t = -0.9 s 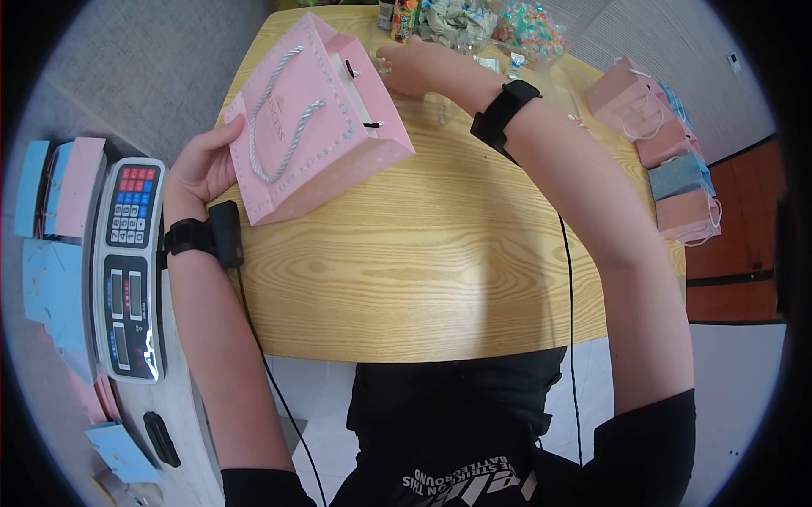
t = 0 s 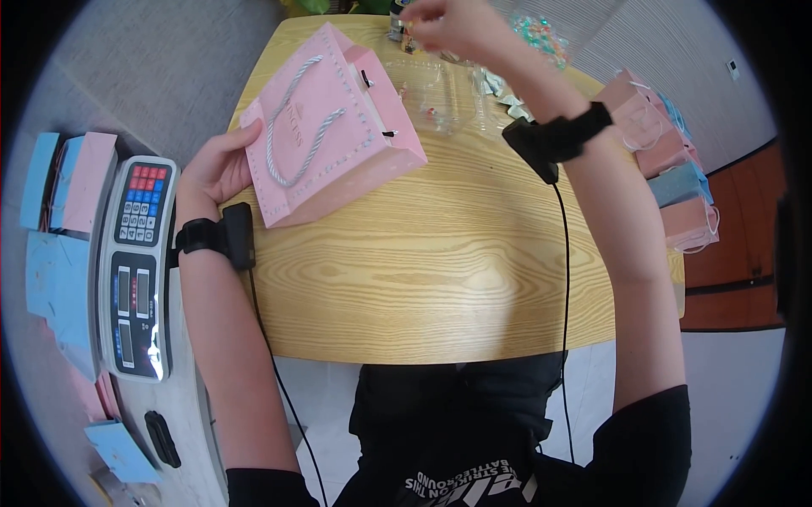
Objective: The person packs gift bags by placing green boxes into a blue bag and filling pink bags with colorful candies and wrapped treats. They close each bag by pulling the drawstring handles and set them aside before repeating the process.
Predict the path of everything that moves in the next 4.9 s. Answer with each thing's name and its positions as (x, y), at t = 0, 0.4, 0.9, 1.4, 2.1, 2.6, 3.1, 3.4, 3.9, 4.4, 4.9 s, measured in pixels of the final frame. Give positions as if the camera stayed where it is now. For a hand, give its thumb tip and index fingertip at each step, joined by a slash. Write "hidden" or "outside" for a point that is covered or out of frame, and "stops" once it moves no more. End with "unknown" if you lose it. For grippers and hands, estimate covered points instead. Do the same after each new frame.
pink gift bag with silver rope handles: (330, 129) (320, 130) (322, 131) (323, 129) (316, 133) (280, 154) (455, 205) (465, 206) (464, 190) stops
few colorful wrapped candies: (431, 115) (431, 115) (431, 115) (413, 93) (440, 45) hidden hidden hidden hidden hidden hidden
handful of colorful wrapped candies: hidden (585, 149) (585, 149) (585, 149) (585, 149) (585, 149) (593, 158) (580, 151) (584, 153) (582, 150) (618, 133)
left hand: (253, 122)/(279, 116) (252, 122)/(278, 116) (254, 121)/(279, 116) (252, 122)/(279, 115) (248, 121)/(274, 117) (217, 144)/(239, 130) (401, 174)/(405, 139) (418, 178)/(417, 149) (405, 158)/(415, 151) stops
right hand: (418, 34)/(408, 27) (339, 117)/(328, 98) (370, 86)/(357, 81) (432, 111)/(420, 87) (451, 65)/(442, 48) (580, 135)/(580, 117) (569, 142)/(559, 124) (558, 145)/(555, 124) (578, 158)/(565, 139) (570, 148)/(562, 136) (595, 124)/(585, 108)

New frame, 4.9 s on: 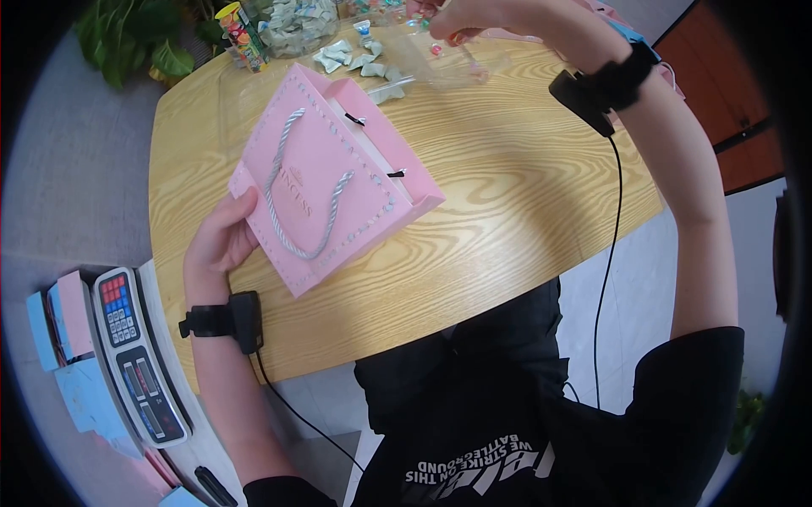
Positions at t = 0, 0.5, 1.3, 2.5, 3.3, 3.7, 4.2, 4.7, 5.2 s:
pink gift bag with silver rope handles: (330, 177) (322, 184) (330, 190) (381, 148) (386, 154) (410, 156) (591, 35) (542, 38) (542, 36)
left hand: (246, 188)/(272, 168) (247, 197)/(272, 167) (255, 224)/(275, 168) (348, 180)/(328, 87) (334, 155)/(327, 134) (360, 150)/(340, 150) (580, 12)/outside outside outside
right hand: (435, 34)/(422, 23) (315, 180)/(304, 153) (350, 118)/(328, 103) (460, 152)/(388, 49) (446, 104)/(446, 102) (479, 102)/(477, 98) (620, 22)/(610, 7) (578, 21)/(566, 9) (578, 18)/(564, 5)

